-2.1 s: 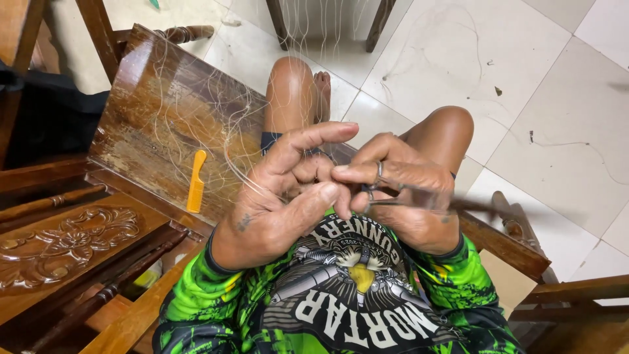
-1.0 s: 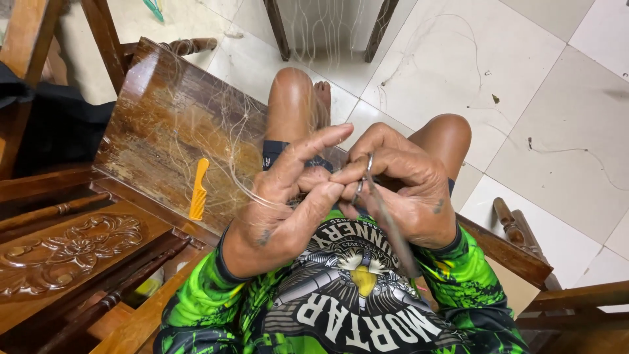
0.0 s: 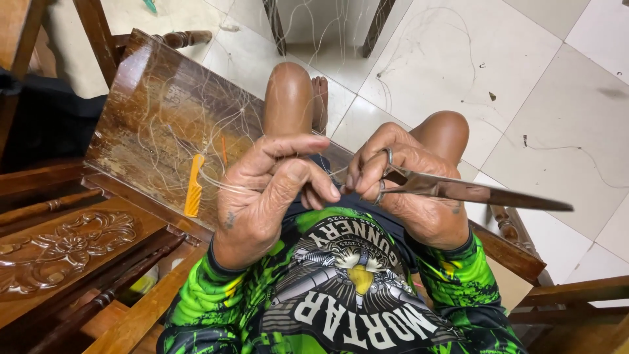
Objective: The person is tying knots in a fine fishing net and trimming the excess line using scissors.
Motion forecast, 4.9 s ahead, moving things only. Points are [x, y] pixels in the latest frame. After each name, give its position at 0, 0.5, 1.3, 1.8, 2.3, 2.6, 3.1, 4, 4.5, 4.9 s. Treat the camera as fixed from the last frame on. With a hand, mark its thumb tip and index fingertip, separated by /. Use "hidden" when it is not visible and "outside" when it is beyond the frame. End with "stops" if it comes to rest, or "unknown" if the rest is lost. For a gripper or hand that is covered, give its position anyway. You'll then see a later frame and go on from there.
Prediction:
long steel scissors: [447, 189] [458, 191] [404, 204] [387, 213] [421, 215] [425, 214] [424, 207] [383, 197] [393, 195] [405, 194]
fine clear fishing net: [221, 140] [226, 137] [225, 133] [226, 127] [217, 131] [217, 132] [215, 129] [225, 131] stops
left hand: [301, 164]/[323, 143] [318, 170]/[333, 134] [305, 177]/[310, 180] [301, 190]/[304, 189] [298, 171]/[297, 168] [297, 182]/[298, 176] [293, 154]/[286, 153] [330, 178]/[330, 177] [322, 171]/[321, 171] [309, 168]/[307, 169]
right hand: [371, 190]/[361, 188] [373, 192]/[364, 189] [359, 201]/[341, 197] [348, 198]/[330, 200] [357, 205]/[346, 204] [359, 205]/[345, 199] [347, 195]/[340, 190] [359, 185]/[339, 187] [350, 194]/[338, 190] [350, 190]/[337, 183]

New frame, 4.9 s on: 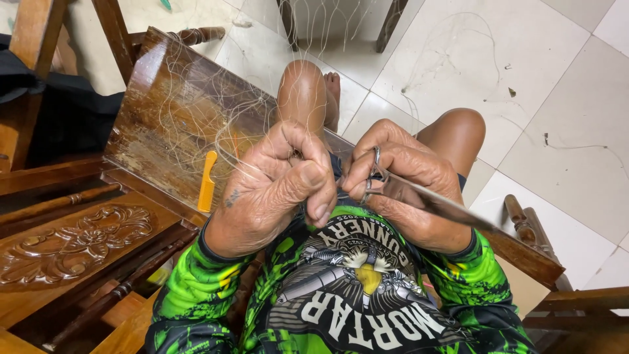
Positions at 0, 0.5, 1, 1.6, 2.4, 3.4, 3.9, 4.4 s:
long steel scissors: [418, 198] [419, 220] [491, 211] [483, 215] [510, 203] [458, 241] [457, 246] [466, 263]
fine clear fishing net: [236, 130] [220, 119] [210, 126] [235, 131] [241, 130] [227, 145] stops
left hand: [318, 170]/[317, 171] [285, 160]/[291, 159] [280, 162]/[287, 161] [311, 192]/[315, 193] [321, 182]/[327, 177] [312, 193]/[307, 159] [318, 193]/[322, 194] [326, 198]/[334, 197]
right hand: [361, 192]/[348, 185] [365, 217]/[350, 223] [473, 200]/[385, 220] [376, 219]/[362, 218] [397, 204]/[387, 210] [361, 217]/[353, 219] [386, 216]/[358, 214] [366, 224]/[358, 223]

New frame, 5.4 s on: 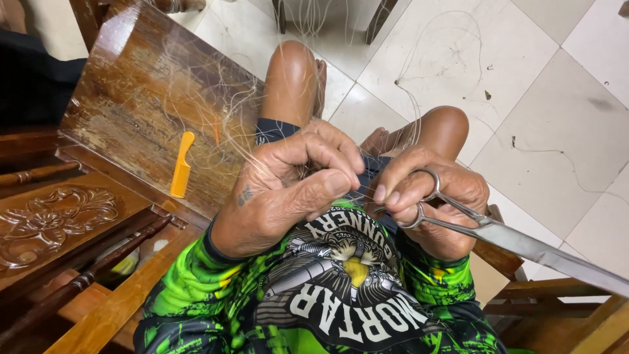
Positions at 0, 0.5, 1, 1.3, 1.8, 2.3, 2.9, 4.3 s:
long steel scissors: [506, 237] [517, 208] [507, 232] [503, 211] [510, 180] [475, 214] [518, 168] [520, 197]
fine clear fishing net: [238, 118] [244, 112] [240, 114] [235, 111] [229, 108] [199, 101] [216, 93] [245, 106]
left hand: [344, 176]/[350, 183] [334, 173]/[342, 186] [337, 180]/[345, 185] [304, 179]/[317, 186] [307, 158]/[326, 167] [252, 169]/[272, 181] [242, 113]/[261, 111] [265, 129]/[289, 139]
right hand: [400, 209]/[391, 207] [406, 198]/[394, 194] [388, 207]/[377, 203] [397, 211]/[362, 208] [397, 235]/[388, 234] [404, 218]/[391, 207] [438, 192]/[425, 191] [457, 210]/[450, 207]

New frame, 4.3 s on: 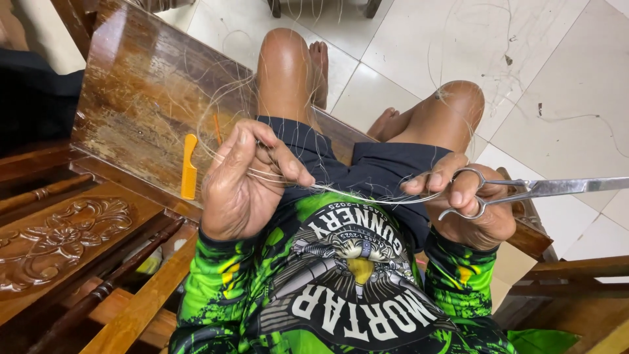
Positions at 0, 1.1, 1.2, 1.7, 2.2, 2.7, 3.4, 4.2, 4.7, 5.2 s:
long steel scissors: [536, 188] [549, 167] [547, 162] [538, 146] [540, 149] [534, 146] [532, 152] [458, 148] [473, 126] [494, 122]
fine clear fishing net: [221, 113] [217, 117] [218, 113] [237, 110] [223, 114] [217, 106] [223, 102] [210, 120] [202, 116] [198, 118]
left hand: [246, 134]/[273, 143] [309, 160]/[322, 146] [314, 153]/[325, 142] [331, 145]/[338, 138] [314, 131]/[327, 118] [287, 129]/[309, 123] [321, 137]/[327, 136] [341, 136]/[335, 143] [318, 134]/[330, 123] [303, 130]/[328, 125]
right hand: [464, 204]/[454, 202] [468, 179]/[461, 180] [467, 175]/[460, 176] [467, 160]/[459, 160] [465, 164]/[457, 164] [458, 163]/[452, 163] [461, 162]/[451, 164] [352, 145]/[345, 117] [369, 132]/[362, 127] [384, 131]/[370, 126]

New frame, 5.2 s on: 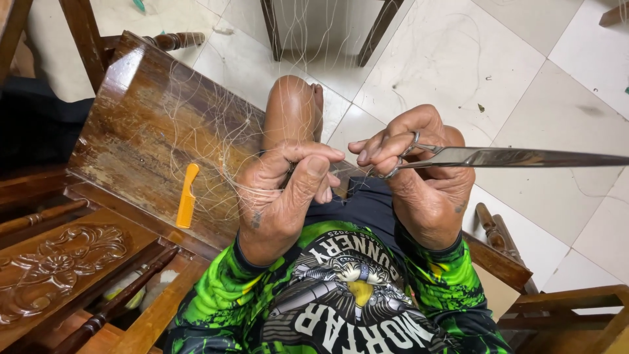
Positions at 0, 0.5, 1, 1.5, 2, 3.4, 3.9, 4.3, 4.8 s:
long steel scissors: [477, 157] [484, 139] [498, 144] [485, 144] [502, 134] [412, 232] [440, 163] [499, 130] [504, 190]
fine clear fishing net: [231, 146] [235, 141] [245, 139] [243, 140] [242, 141] [233, 147] [247, 152] [249, 142] [248, 144]
left hand: [320, 159]/[339, 156] [306, 157]/[328, 163] [332, 172]/[344, 159] [339, 164]/[346, 165] [339, 169]/[349, 168] [347, 170]/[350, 172] [357, 174]/[350, 168] [353, 182]/[353, 182] [353, 178]/[354, 179]
right hand: [390, 162]/[376, 157] [392, 155]/[381, 155] [396, 166]/[386, 165] [392, 169]/[385, 170] [407, 171]/[396, 178] [368, 259]/[363, 241] [372, 171]/[365, 160] [405, 171]/[396, 171] [397, 200]/[397, 183]

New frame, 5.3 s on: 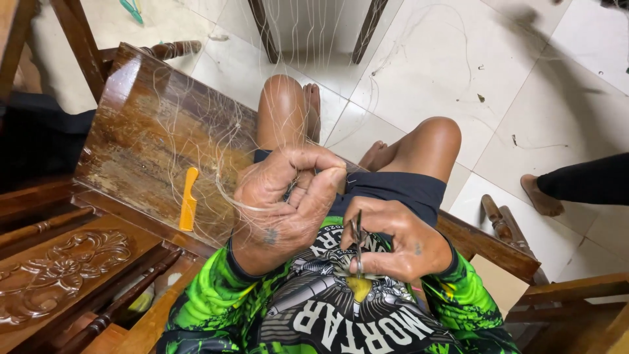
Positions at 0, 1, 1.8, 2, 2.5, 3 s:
long steel scissors: [358, 236] [464, 157] [460, 167] [461, 170] [454, 177] [469, 171]
fine clear fishing net: [231, 146] [227, 149] [207, 149] [209, 150] [215, 149] [206, 143]
left hand: [337, 169]/[340, 167] [337, 179]/[342, 178] [310, 182]/[321, 176] [310, 184]/[321, 179] [329, 182]/[334, 181] [294, 171]/[305, 168]
right hand: [348, 265]/[343, 249] [369, 173]/[364, 170] [368, 174]/[366, 178] [359, 177]/[361, 179] [349, 180]/[353, 180] [370, 181]/[362, 180]

